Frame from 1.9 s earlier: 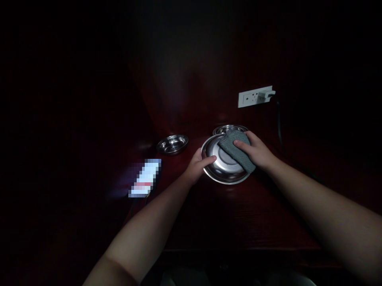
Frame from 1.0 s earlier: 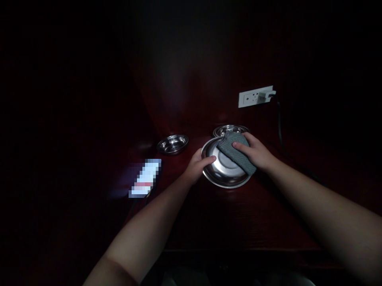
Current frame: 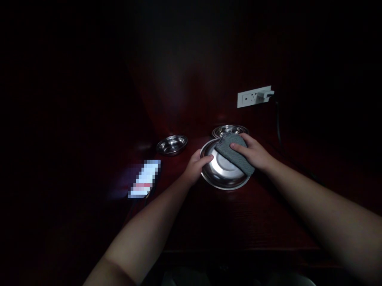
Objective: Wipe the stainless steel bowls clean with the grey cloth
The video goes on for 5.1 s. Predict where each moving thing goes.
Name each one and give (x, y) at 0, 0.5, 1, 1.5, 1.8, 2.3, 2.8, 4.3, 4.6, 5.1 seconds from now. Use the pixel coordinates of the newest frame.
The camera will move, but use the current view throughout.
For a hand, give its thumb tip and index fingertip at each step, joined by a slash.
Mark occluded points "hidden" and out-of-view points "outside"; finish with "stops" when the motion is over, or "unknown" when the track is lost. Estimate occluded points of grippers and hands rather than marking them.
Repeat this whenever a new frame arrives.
large stainless steel bowl: (226, 164) (227, 162) (224, 152) (222, 153) (222, 155) (223, 161) (224, 166) (222, 157) stops
left hand: (213, 156)/(213, 150) (213, 155)/(210, 149) (222, 163)/(213, 151) (218, 160)/(210, 147) (215, 158)/(209, 147) (211, 156)/(208, 150) (211, 156)/(210, 154) (214, 158)/(209, 148) stops
right hand: (230, 144)/(231, 141) (233, 140)/(233, 138) (234, 140)/(238, 136) (230, 145)/(236, 138) (229, 146)/(233, 137) (226, 148)/(230, 141) (225, 152)/(226, 145) (227, 147)/(232, 140) stops

